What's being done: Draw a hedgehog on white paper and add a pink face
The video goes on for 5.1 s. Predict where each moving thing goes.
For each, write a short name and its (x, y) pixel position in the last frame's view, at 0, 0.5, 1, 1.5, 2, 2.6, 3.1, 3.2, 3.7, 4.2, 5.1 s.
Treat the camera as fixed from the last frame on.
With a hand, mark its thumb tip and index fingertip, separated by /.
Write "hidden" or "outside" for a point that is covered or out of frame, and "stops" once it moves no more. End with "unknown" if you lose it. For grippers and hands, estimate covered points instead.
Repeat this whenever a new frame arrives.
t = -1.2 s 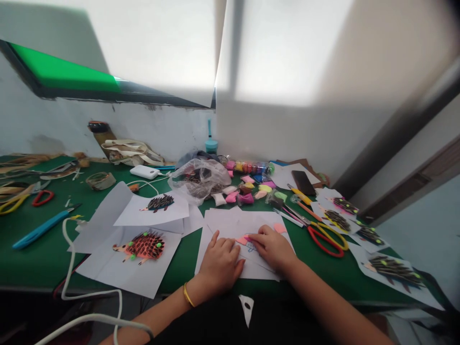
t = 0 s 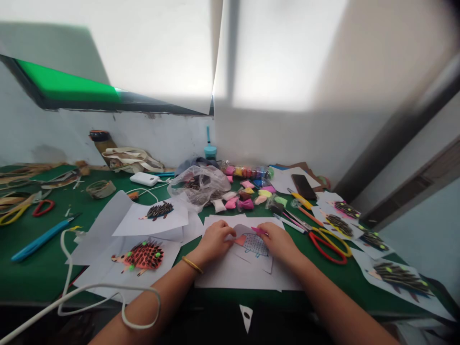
left hand: (232, 241)/(237, 237) (231, 241)/(234, 242) (230, 240)/(234, 240) (231, 240)/(233, 241) (231, 239)/(233, 238) (233, 239)/(234, 240) (232, 242)/(234, 244) (231, 243)/(235, 245) (228, 247)/(236, 248) (227, 248)/(235, 249) (227, 246)/(237, 245)

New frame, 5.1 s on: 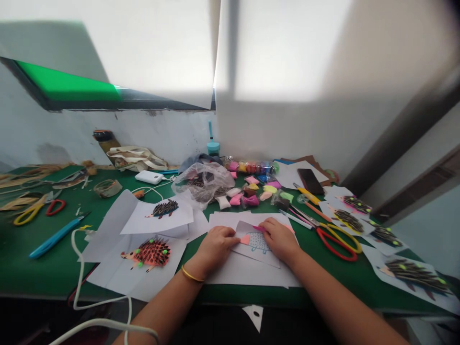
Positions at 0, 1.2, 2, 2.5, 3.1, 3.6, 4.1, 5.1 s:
pink sculpting tool: (260, 229) (284, 218) (280, 222) (280, 222) (280, 222) (280, 222) (276, 218) (267, 250)
small paper with pink-faced hedgehog sketch: (255, 242) (258, 242) (258, 242) (257, 242) (260, 242) (259, 241) (244, 230) (243, 235)
left hand: (232, 243)/(242, 242) (236, 240)/(244, 231) (244, 256)/(244, 236) (246, 261)/(245, 239) (246, 261)/(248, 241) (237, 231)/(244, 225) (228, 231)/(233, 225) (253, 272)/(251, 262)
right hand: (265, 231)/(258, 228) (291, 219)/(285, 215) (285, 230)/(281, 225) (271, 244)/(266, 237) (278, 236)/(272, 230) (285, 222)/(285, 227) (279, 217)/(281, 219) (270, 252)/(264, 251)

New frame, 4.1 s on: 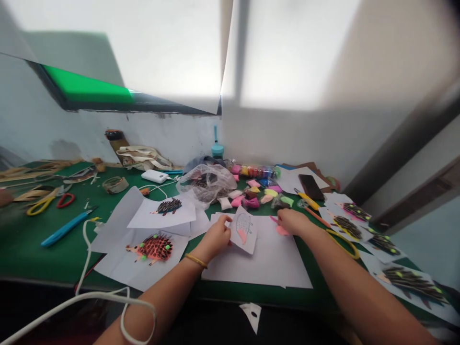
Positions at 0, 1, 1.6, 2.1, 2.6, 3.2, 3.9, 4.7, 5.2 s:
pink sculpting tool: (276, 219) (266, 249) (261, 257) (262, 258) (268, 252) (265, 245) (265, 242) (264, 249) (260, 243)
left hand: (228, 230)/(234, 224) (251, 270)/(249, 260) (253, 269)/(256, 251) (254, 269)/(256, 250) (259, 271)/(257, 251) (257, 274)/(251, 254) (263, 276)/(255, 249) (260, 274)/(253, 250) (257, 269)/(251, 252)
right hand: (279, 219)/(281, 221) (269, 252)/(263, 251) (266, 263)/(260, 262) (266, 265)/(261, 264) (268, 255)/(263, 250) (268, 250)/(262, 245) (269, 250)/(261, 242) (268, 254)/(259, 243) (263, 248)/(255, 236)

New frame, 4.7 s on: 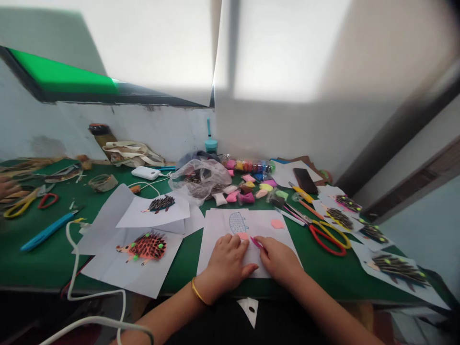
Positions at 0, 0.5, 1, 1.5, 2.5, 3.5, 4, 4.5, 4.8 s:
pink sculpting tool: (259, 244) (256, 239) (252, 238) (251, 239) (251, 241) (252, 242) (254, 242) (252, 246) (252, 248)
left hand: (255, 269)/(248, 245) (253, 264)/(246, 248) (250, 261)/(245, 251) stops
right hand: (263, 249)/(254, 238) (258, 243)/(250, 231) (252, 240)/(246, 236) (253, 241)/(245, 236) (252, 244)/(242, 238) (254, 245)/(247, 240) (256, 246)/(248, 236) (254, 251)/(247, 243) (255, 255)/(247, 246)

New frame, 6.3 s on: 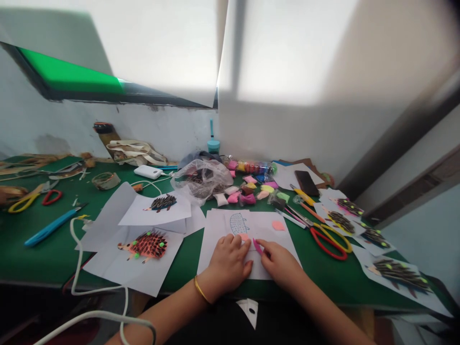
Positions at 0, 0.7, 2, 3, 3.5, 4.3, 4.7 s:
left hand: (251, 263)/(252, 242) (249, 261)/(249, 247) (248, 259)/(248, 250) stops
right hand: (263, 253)/(254, 241) (261, 244)/(255, 238) (259, 244)/(253, 244) (260, 244)/(254, 243) (259, 245)/(253, 244) stops

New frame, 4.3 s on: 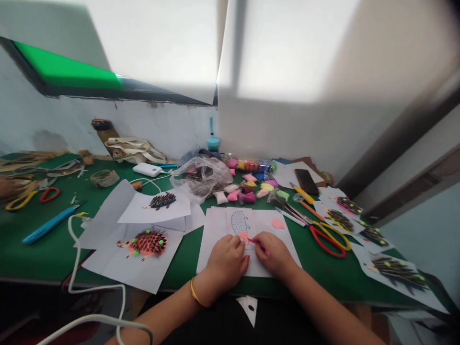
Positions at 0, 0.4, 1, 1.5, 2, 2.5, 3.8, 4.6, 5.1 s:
pink sculpting tool: (257, 242) (256, 243) (256, 242) (256, 244) (257, 244) (260, 245) (267, 253) (244, 245) (268, 233)
small paper with pink-faced hedgehog sketch: (240, 226) (240, 225) (240, 225) (240, 225) (240, 226) (239, 226) (246, 231) (252, 235) (253, 236)
left hand: (247, 257)/(247, 249) (247, 257)/(247, 249) (247, 257)/(247, 249) (247, 257)/(246, 249) (247, 257)/(246, 249) (247, 257)/(247, 248) (239, 253)/(238, 244) (236, 251)/(238, 231) (237, 250)/(238, 230)
right hand: (260, 246)/(253, 245) (260, 246)/(253, 245) (259, 245)/(253, 245) (261, 247)/(255, 247) (263, 247)/(257, 248) (259, 245)/(253, 245) (263, 252)/(253, 243) (251, 248)/(244, 247) (267, 233)/(259, 229)

